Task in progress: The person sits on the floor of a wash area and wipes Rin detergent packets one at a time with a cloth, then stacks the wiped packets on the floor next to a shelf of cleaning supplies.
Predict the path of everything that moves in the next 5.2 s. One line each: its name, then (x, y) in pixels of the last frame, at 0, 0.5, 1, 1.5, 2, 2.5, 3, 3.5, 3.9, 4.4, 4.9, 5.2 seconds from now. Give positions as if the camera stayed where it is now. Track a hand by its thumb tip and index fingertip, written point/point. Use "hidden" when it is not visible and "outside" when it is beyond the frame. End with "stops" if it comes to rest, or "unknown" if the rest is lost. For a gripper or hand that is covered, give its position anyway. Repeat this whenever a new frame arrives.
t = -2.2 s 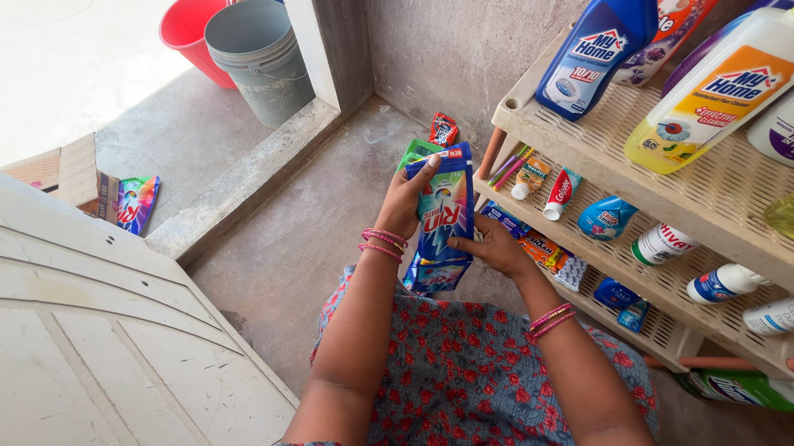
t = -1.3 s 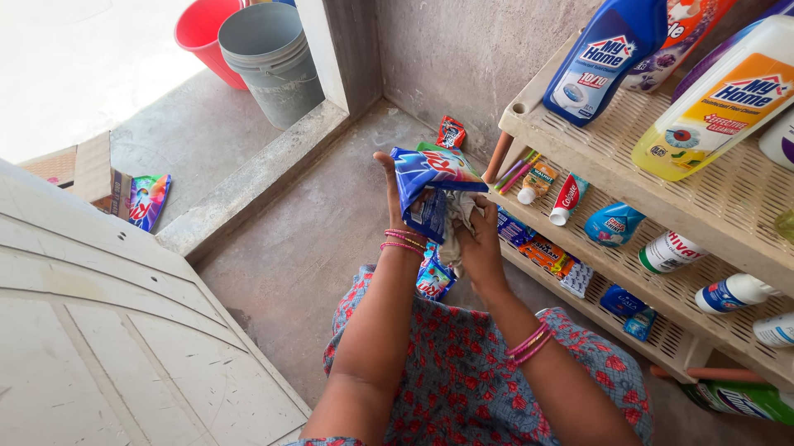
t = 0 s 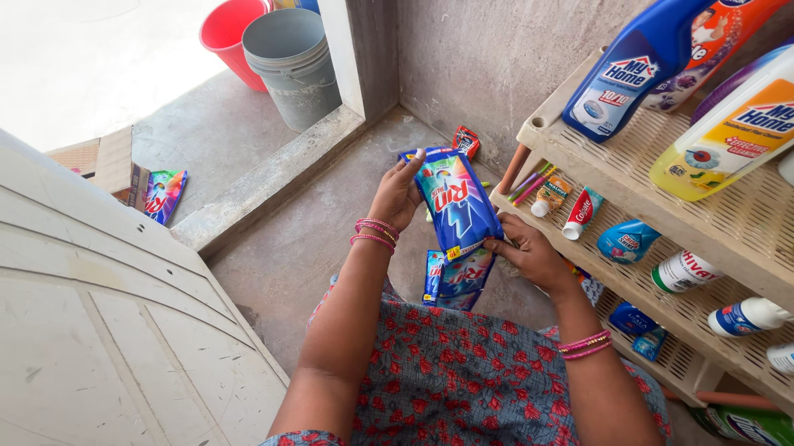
strip of blue Rin detergent packets: (455, 217) (457, 212) (469, 222) (490, 221) (496, 221) (484, 239) (481, 236) (515, 213) (515, 212) (501, 209) (447, 169) (455, 172)
off-white wiping cloth: hidden hidden (497, 229) (512, 251) (545, 225) (564, 234) (521, 251) (545, 241) (546, 231) (525, 224) (479, 206) (492, 214)
left hand: (419, 153)/(427, 156) (443, 169)/(425, 172) (476, 189)/(458, 190) (503, 206)/(476, 204) (503, 204)/(496, 193) (497, 206)/(488, 204) (501, 197)/(495, 198) (512, 262)/(497, 179) (507, 263)/(491, 201) (509, 250)/(511, 228) (461, 169)/(481, 178) (454, 168)/(475, 170)
right hand: (485, 247)/(476, 236) (476, 238)/(471, 230) (471, 239)/(476, 211) (489, 251)/(496, 210) (522, 237)/(544, 176) (559, 223)/(585, 183) (505, 226)/(502, 217) (542, 197)/(540, 193) (548, 186)/(546, 181) (529, 177)/(527, 174) (465, 210)/(476, 202) (498, 202)/(505, 189)

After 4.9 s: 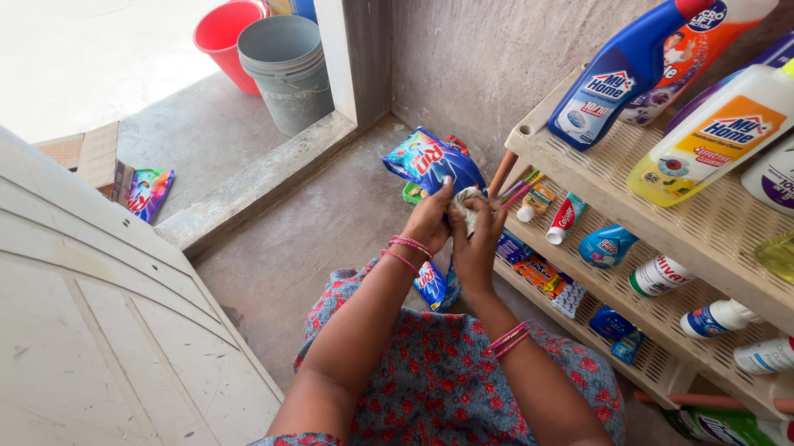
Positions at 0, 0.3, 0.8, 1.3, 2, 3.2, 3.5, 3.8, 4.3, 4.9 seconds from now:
strip of blue Rin detergent packets: (437, 173) (445, 175) (454, 182) (461, 205) (457, 213) (448, 231) (460, 246) (462, 250) (473, 241) (474, 240)
off-white wiping cloth: (468, 208) (479, 217) (460, 244) (494, 252) (477, 273) (508, 214) (511, 219) (501, 200) (524, 251) (533, 254)
left hand: (451, 173)/(469, 183) (444, 171)/(464, 175) (444, 170)/(462, 172) (472, 174)/(461, 194) (467, 164)/(464, 185) (443, 167)/(451, 177) (463, 188)/(470, 193) (465, 198)/(472, 209) (470, 227)/(468, 209) (481, 205)/(488, 192)
right hand: (454, 212)/(465, 204) (485, 206)/(492, 193) (486, 219)/(488, 212) (495, 203)/(481, 198) (458, 234)/(449, 231) (485, 217)/(498, 185) (492, 214)/(488, 180) (502, 225)/(487, 201) (523, 213)/(514, 198) (514, 218)/(505, 213)

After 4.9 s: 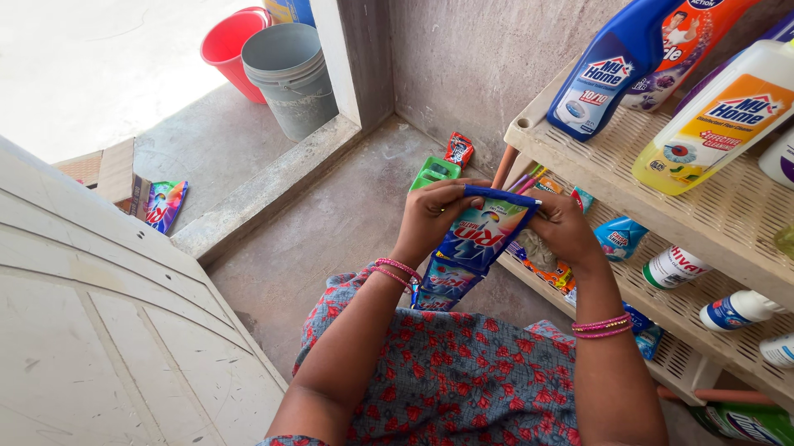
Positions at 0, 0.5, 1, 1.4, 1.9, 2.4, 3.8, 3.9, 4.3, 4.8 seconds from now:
strip of blue Rin detergent packets: (475, 238) (478, 236) (478, 236) (492, 209) (479, 175) (438, 157) (467, 167) (463, 170) (471, 166) (474, 173)
off-white wiping cloth: (537, 250) (540, 249) (525, 259) (544, 231) (540, 188) (478, 225) (491, 267) (490, 280) (503, 265) (532, 223)
left hand: (479, 202)/(486, 189) (481, 195)/(473, 188) (482, 191)/(468, 186) (479, 235)/(478, 166) (487, 192)/(477, 170) (449, 166)/(457, 162) (469, 175)/(461, 157) (467, 174)/(460, 157) (473, 176)/(469, 157) (478, 188)/(451, 147)
right hand: (515, 214)/(506, 209) (526, 211)/(520, 206) (504, 216)/(499, 210) (528, 176)/(521, 177) (542, 121)/(540, 118) (474, 217)/(496, 207) (453, 238)/(447, 230) (448, 263)/(440, 243) (458, 231)/(451, 221) (528, 179)/(520, 151)

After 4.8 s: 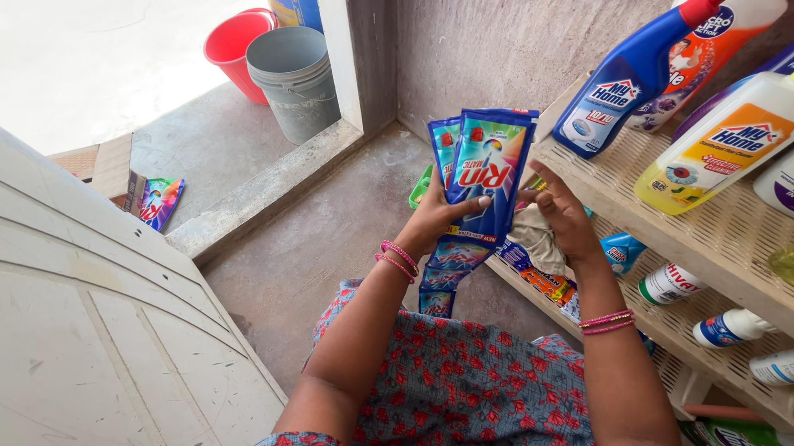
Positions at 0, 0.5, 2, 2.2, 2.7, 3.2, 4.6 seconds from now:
strip of blue Rin detergent packets: (481, 186) (500, 215) (495, 234) (484, 229) (485, 236) (514, 220) (489, 247)
off-white wiping cloth: (536, 238) (535, 260) (543, 251) (536, 245) (537, 246) (584, 237) (532, 281)
left hand: (486, 201)/(458, 160) (496, 211)/(469, 165) (487, 191)/(484, 186) (473, 180)/(475, 183) (491, 203)/(488, 207) (500, 252)/(488, 179) (489, 213)/(476, 177)
right hand: (534, 194)/(526, 166) (514, 210)/(514, 183) (531, 203)/(531, 192) (528, 197)/(525, 189) (506, 218)/(514, 190) (544, 177)/(546, 174) (501, 231)/(488, 230)

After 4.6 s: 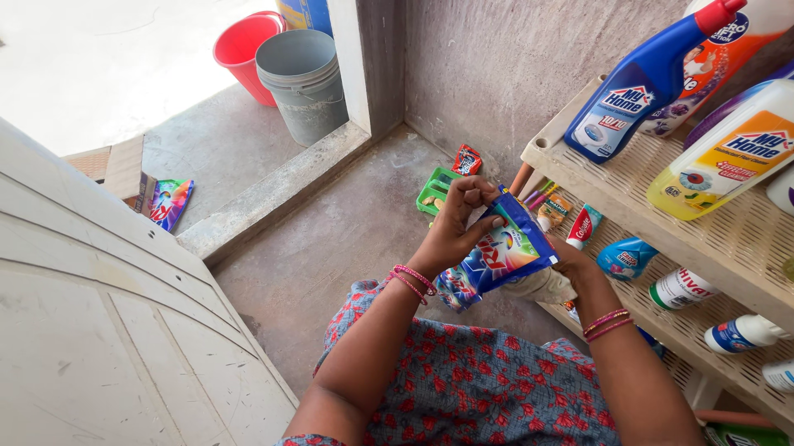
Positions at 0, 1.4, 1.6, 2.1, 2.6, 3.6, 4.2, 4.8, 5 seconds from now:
strip of blue Rin detergent packets: (499, 251) (494, 221) (478, 214) (442, 166) (461, 185) (478, 203) (468, 210) (468, 209) (472, 217)
off-white wiping cloth: (541, 285) (524, 295) (546, 256) (454, 171) (471, 262) (521, 257) (519, 284) (521, 268) (521, 266)
left hand: (501, 219)/(489, 184) (498, 215)/(495, 194) (479, 189)/(479, 182) (453, 180)/(456, 174) (441, 168)/(460, 172) (476, 183)/(475, 170) (463, 172)/(464, 165) (448, 169)/(465, 181) (453, 181)/(462, 192)
right hand: (510, 236)/(497, 234) (503, 247)/(492, 232) (550, 197)/(541, 195) (438, 178)/(449, 163) (476, 238)/(492, 231) (512, 203)/(496, 199) (476, 239)/(464, 231) (489, 260)/(486, 243) (489, 252)/(491, 232)

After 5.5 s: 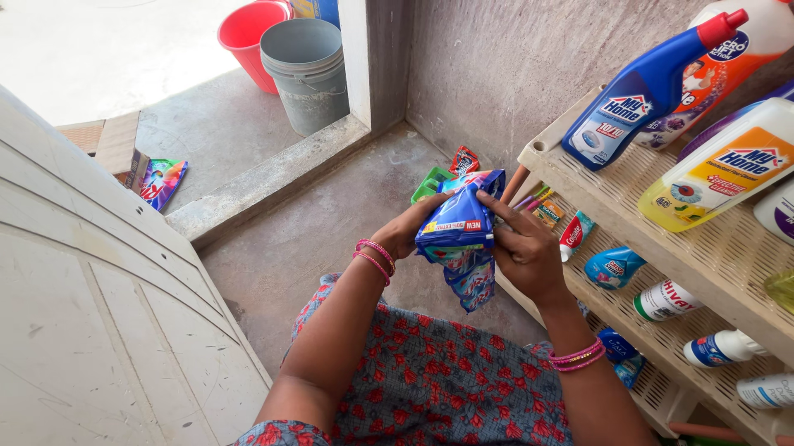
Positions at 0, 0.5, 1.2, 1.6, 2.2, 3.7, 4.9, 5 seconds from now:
strip of blue Rin detergent packets: (462, 229) (485, 213) (478, 213) (472, 179) (454, 185) (448, 206) (481, 214) (477, 225)
off-white wiping cloth: (513, 259) (516, 249) (530, 200) (450, 217) (472, 255) (494, 265) (521, 217) (515, 205)
left hand: (449, 191)/(462, 213) (451, 175)/(475, 155) (470, 196)/(488, 197) (449, 177)/(468, 184) (407, 168)/(444, 167) (431, 167)/(453, 190) (475, 186)/(485, 188) (469, 183)/(498, 200)
right hand: (486, 240)/(492, 237) (509, 213)/(510, 205) (541, 170)/(547, 162) (441, 235)/(449, 197) (489, 241)/(502, 233) (468, 249)/(507, 193) (515, 163)/(523, 154) (513, 152)/(536, 141)

